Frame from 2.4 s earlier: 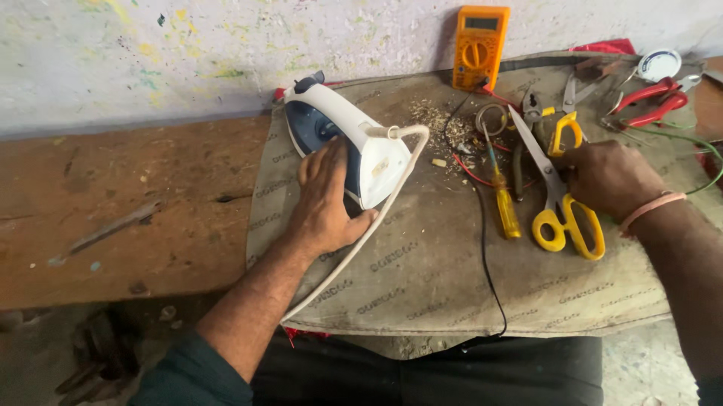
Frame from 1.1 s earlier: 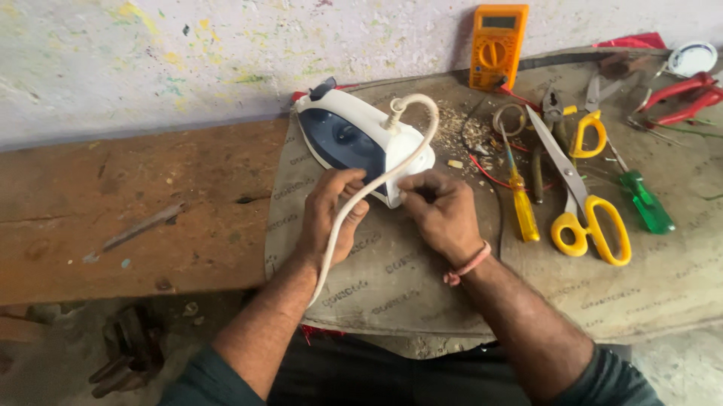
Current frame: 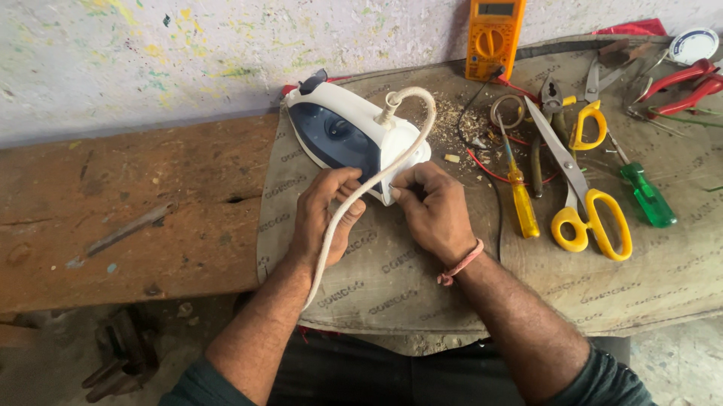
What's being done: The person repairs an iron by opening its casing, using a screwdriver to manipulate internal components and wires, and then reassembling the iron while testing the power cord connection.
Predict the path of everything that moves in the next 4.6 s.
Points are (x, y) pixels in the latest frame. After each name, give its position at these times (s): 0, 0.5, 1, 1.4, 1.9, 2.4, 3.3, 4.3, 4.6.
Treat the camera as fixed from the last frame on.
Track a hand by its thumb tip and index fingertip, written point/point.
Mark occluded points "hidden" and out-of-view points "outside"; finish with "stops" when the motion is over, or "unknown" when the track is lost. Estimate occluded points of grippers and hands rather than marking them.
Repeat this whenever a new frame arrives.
white and blue electric iron: (352, 138) (355, 133) (355, 133) (355, 134) (355, 137) (354, 136) (356, 130) (359, 116) (356, 121)
green-handled screwdriver: (637, 178) (637, 178) (637, 178) (637, 178) (637, 178) (637, 178) (637, 178) (656, 174) (701, 166)
left hand: (367, 201)/(358, 172) (369, 203)/(357, 171) (370, 202)/(359, 171) (371, 201)/(359, 171) (375, 202)/(359, 172) (391, 204)/(355, 160) (408, 181)/(363, 126) (406, 167)/(366, 114) (412, 170)/(367, 115)
right hand: (397, 193)/(401, 187) (397, 190)/(401, 185) (395, 191)/(401, 187) (394, 189)/(404, 186) (392, 194)/(400, 187) (497, 183)/(515, 177) (512, 207)/(531, 202) (653, 180)/(693, 167) (692, 182)/(704, 179)

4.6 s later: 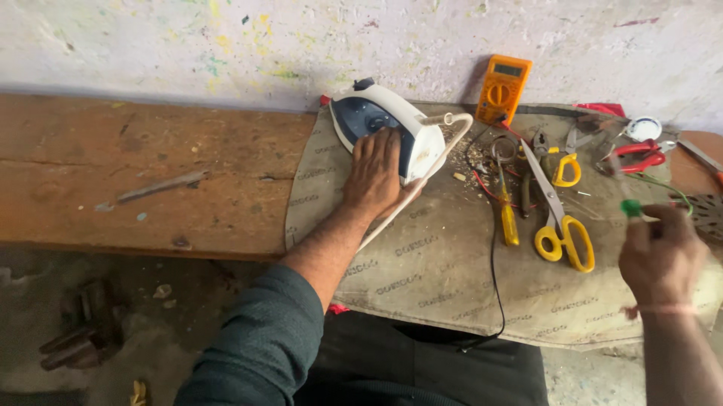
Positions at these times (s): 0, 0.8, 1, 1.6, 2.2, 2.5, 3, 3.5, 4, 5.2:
green-handled screwdriver: (633, 210) (463, 230) (465, 227) (463, 221) (470, 215) (468, 212) (472, 216) (469, 210) (472, 208) (478, 202)
right hand: (626, 221)/(633, 220) (465, 245)/(468, 221) (466, 243)/(469, 219) (467, 241)/(463, 219) (476, 229)/(474, 208) (478, 216)/(474, 206) (472, 229)/(475, 210) (470, 230)/(470, 208) (469, 218)/(484, 209) (473, 207)/(491, 207)

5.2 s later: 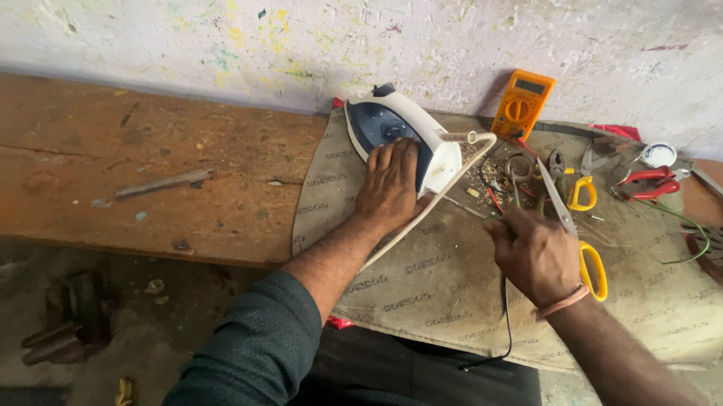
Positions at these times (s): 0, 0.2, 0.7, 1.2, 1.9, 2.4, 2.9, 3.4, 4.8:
green-handled screwdriver: (494, 222) (491, 228) (489, 231) (488, 232) (484, 234) stops
right hand: (489, 228)/(507, 229) (484, 233)/(501, 224) (480, 237)/(500, 227) (481, 238)/(502, 223) (481, 232)/(499, 238) (482, 230)/(497, 237) (481, 227)/(493, 236) (478, 227)/(490, 238) (472, 244)/(487, 237)

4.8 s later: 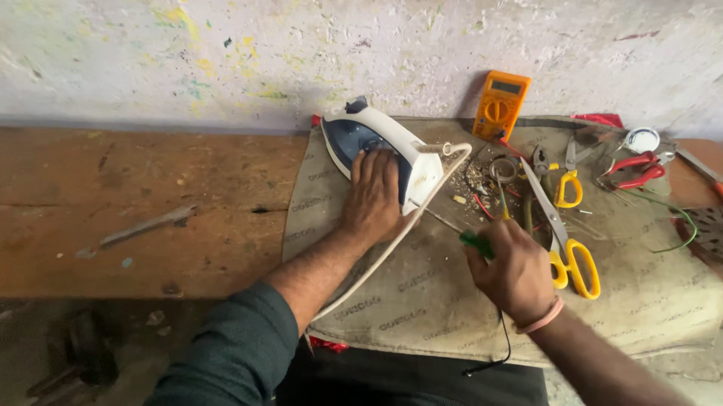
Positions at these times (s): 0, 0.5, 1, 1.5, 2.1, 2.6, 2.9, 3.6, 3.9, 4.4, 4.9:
green-handled screwdriver: (470, 239) (469, 243) (466, 247) (463, 245) (467, 245) (464, 241) (461, 243) (456, 246) (493, 244) (466, 236) (482, 226)
left hand: (422, 207)/(392, 154) (422, 205)/(392, 151) (421, 208)/(393, 151) (423, 203)/(393, 153) (420, 208)/(391, 155) (419, 202)/(393, 154) (419, 213)/(394, 155) (422, 206)/(393, 153) (364, 177)/(358, 139) (362, 126)/(335, 98) (358, 126)/(341, 102)
right hand: (461, 250)/(476, 241) (465, 249)/(478, 241) (463, 253)/(475, 249) (460, 248)/(471, 249) (461, 252)/(474, 245) (455, 248)/(471, 249) (455, 252)/(474, 254) (451, 244)/(463, 253) (476, 251)/(487, 251) (461, 242)/(472, 235) (477, 231)/(486, 223)

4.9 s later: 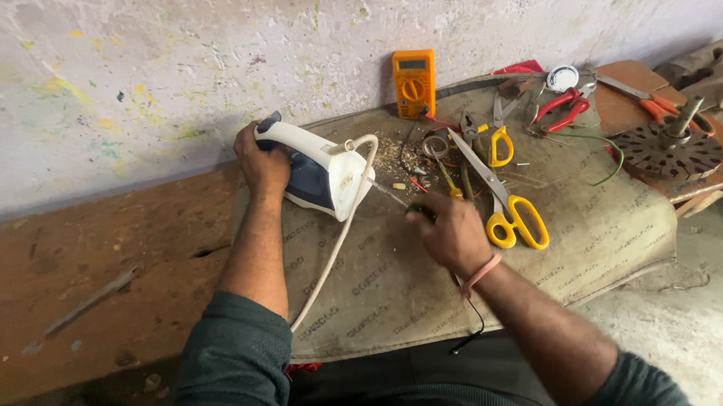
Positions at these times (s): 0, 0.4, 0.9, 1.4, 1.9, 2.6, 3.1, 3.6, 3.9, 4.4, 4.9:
green-handled screwdriver: (415, 210) (417, 205) (422, 193) (421, 191) (421, 196) (421, 186) stops
right hand: (411, 215)/(418, 205) (420, 216)/(428, 212) (421, 209)/(434, 198) (421, 202)/(433, 189) (414, 206)/(429, 191) (418, 192)/(434, 188) (421, 201)/(433, 192) (422, 201)/(430, 189) (416, 202)/(426, 198) (414, 200)/(424, 194) (411, 197)/(428, 192)

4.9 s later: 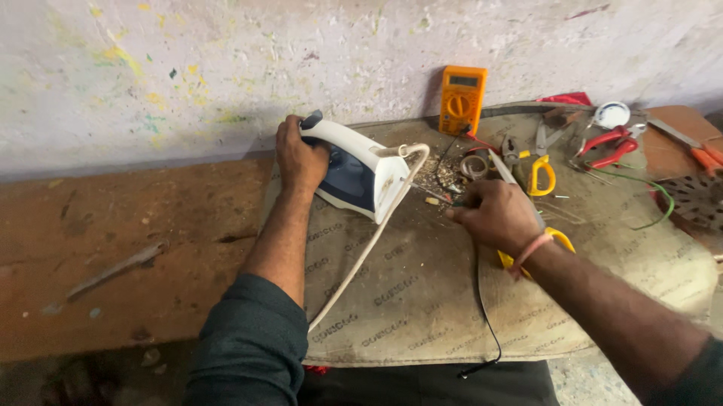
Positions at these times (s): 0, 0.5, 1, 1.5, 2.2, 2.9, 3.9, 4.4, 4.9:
white and blue electric iron: (354, 167) (354, 169) (357, 165) (354, 166) (341, 184) (339, 194) (342, 194) stops
green-handled screwdriver: (459, 206) (586, 207) (589, 205) (582, 203) (586, 205) (583, 206) (602, 219) stops
left hand: (325, 139)/(306, 124) (351, 152)/(338, 111) (401, 157)/(402, 142) (356, 135)/(311, 119) (341, 188)/(357, 158) (378, 145)/(346, 158) (370, 137)/(357, 143) (369, 138)/(358, 140) (370, 128)/(357, 131)
right hand: (450, 212)/(468, 210) (563, 201)/(573, 203) (575, 205)/(586, 206) (569, 205)/(582, 207) (570, 207)/(581, 208) (575, 211)/(584, 211) (379, 155)/(368, 153) (385, 164)/(387, 164) (586, 215)/(602, 206)

